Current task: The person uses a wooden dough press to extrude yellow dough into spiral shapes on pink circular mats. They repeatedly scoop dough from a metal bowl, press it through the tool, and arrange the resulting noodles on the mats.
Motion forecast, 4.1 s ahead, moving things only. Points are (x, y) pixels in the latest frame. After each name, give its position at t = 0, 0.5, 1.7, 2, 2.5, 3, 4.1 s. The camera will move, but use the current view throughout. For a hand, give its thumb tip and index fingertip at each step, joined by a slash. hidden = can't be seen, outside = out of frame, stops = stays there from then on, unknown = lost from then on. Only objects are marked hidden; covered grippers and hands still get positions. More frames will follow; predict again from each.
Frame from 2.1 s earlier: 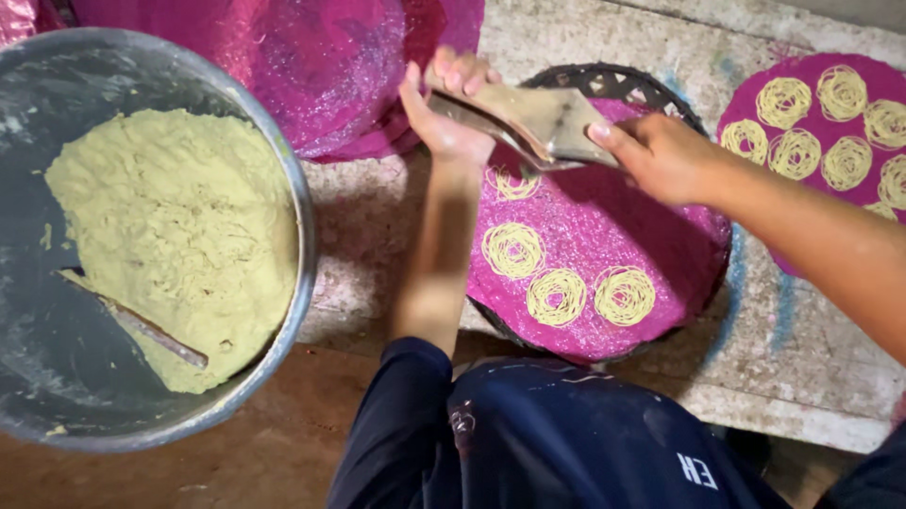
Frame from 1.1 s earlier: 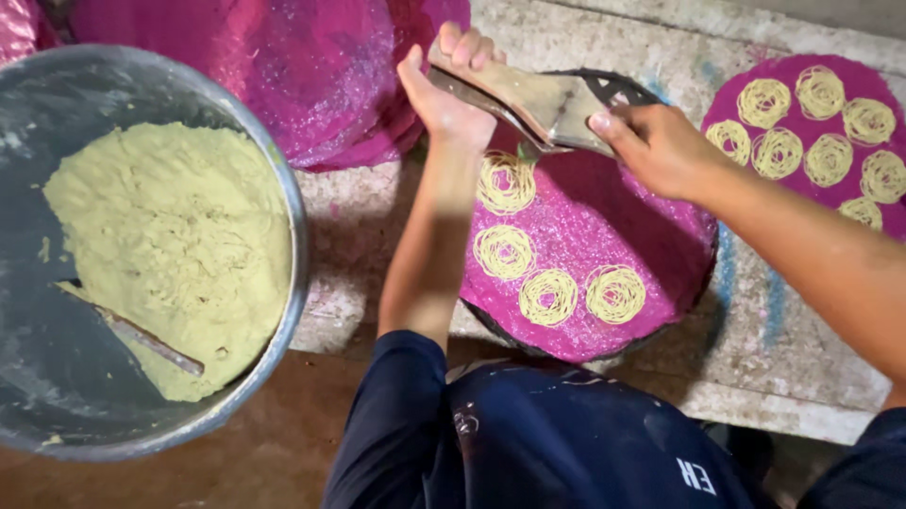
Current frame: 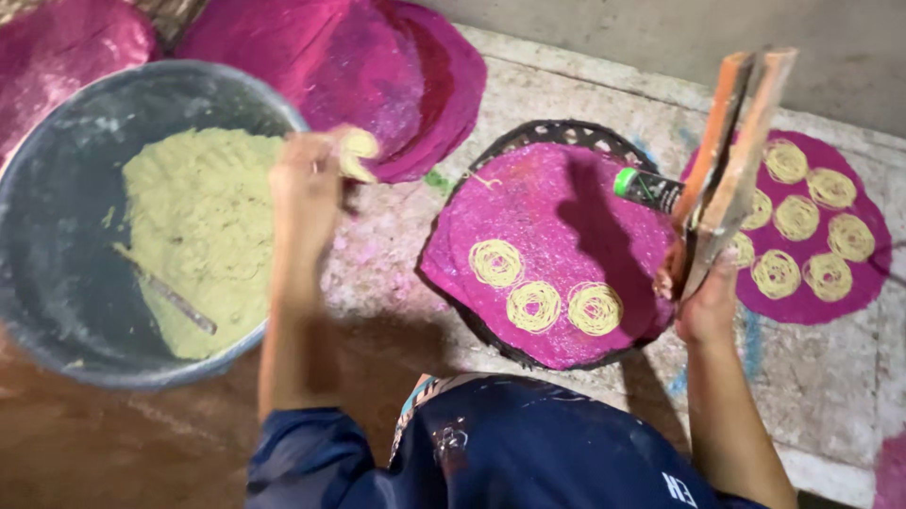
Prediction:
wooden dough press: (719, 191) (323, 333) (92, 305) (32, 318) outside outside outside
flat wooden dough spatula: (167, 291) (167, 291) (167, 291) (167, 291) (167, 291) (219, 336) (303, 279)
small dough strand: (486, 181) (486, 181) (459, 183) (457, 181) (269, 182) hidden hidden
left hand: (352, 159)/(357, 144) (384, 388)/(413, 315) (131, 327)/(142, 319) (94, 339)/(96, 326) (43, 365)/outside (7, 361)/outside outside
right hand: (731, 252)/(671, 255) (420, 367)/(418, 295) (449, 189)/(454, 172) (448, 193)/(452, 189) (242, 212)/(239, 200) (94, 349)/(103, 331) (225, 323)/(215, 316)

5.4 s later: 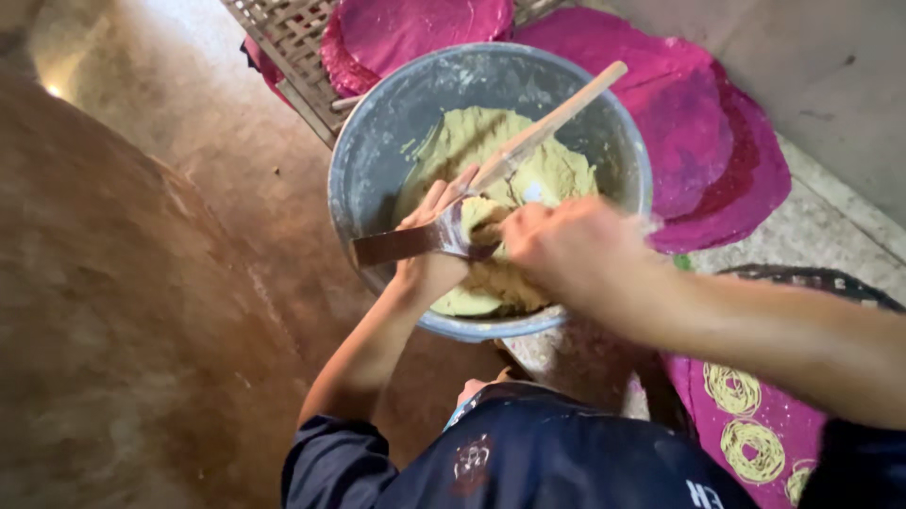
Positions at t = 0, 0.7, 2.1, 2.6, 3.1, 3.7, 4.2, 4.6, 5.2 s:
wooden dough press: (464, 219) (427, 173) (463, 216) (419, 176) (351, 129) (513, 212) (452, 199) (406, 206) (394, 220)
flat wooden dough spatula: hidden (549, 254) (598, 222) (494, 250) (496, 223) stops
lump of yellow dough: (481, 219) (445, 183) (470, 223) (421, 189) (347, 147) (514, 231) (456, 216) (377, 227) (391, 250)
left hand: (482, 240)/(479, 200) (452, 186)/(435, 147) (475, 232)/(464, 173) (439, 185)/(431, 163) (399, 164)/(389, 154) (534, 233)/(509, 169) (477, 233)/(415, 158) (414, 267)/(418, 247) (459, 247)/(449, 215)
right hand: (549, 241)/(549, 234) (543, 257)/(528, 219) (521, 245)/(523, 235) (525, 262)/(503, 225) (524, 251)/(502, 222) (574, 141)/(553, 137) (537, 204)/(520, 190) (540, 193)/(516, 184) (520, 170)/(506, 165)

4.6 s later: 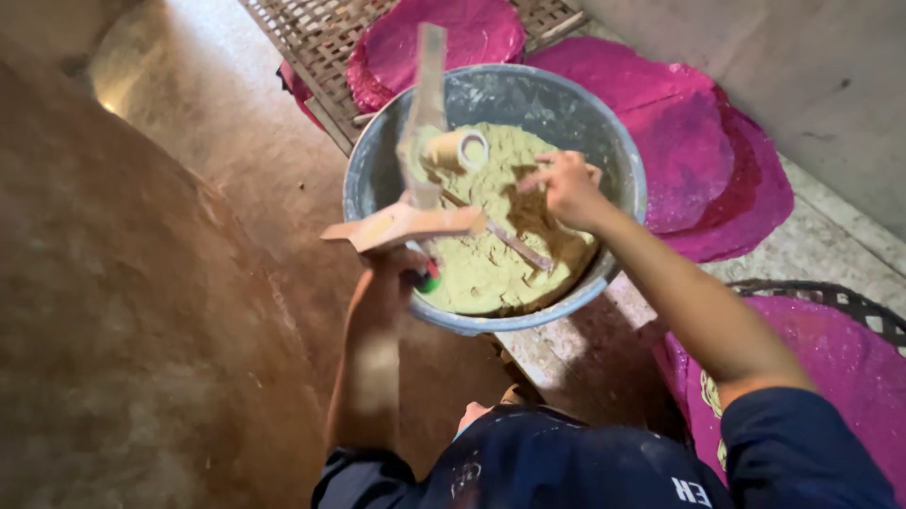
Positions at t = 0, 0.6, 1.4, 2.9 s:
wooden dough press: (411, 205) (399, 218) (436, 230) (834, 446)
lump of yellow dough: (382, 225) (396, 246) (428, 265) hidden
left hand: (417, 263)/(421, 245) (460, 244)/(451, 215) (486, 259)/(460, 231) (791, 435)/(820, 416)
right hand: (542, 197)/(519, 189) (521, 174)/(507, 169) (553, 206)/(556, 189) outside/(830, 491)

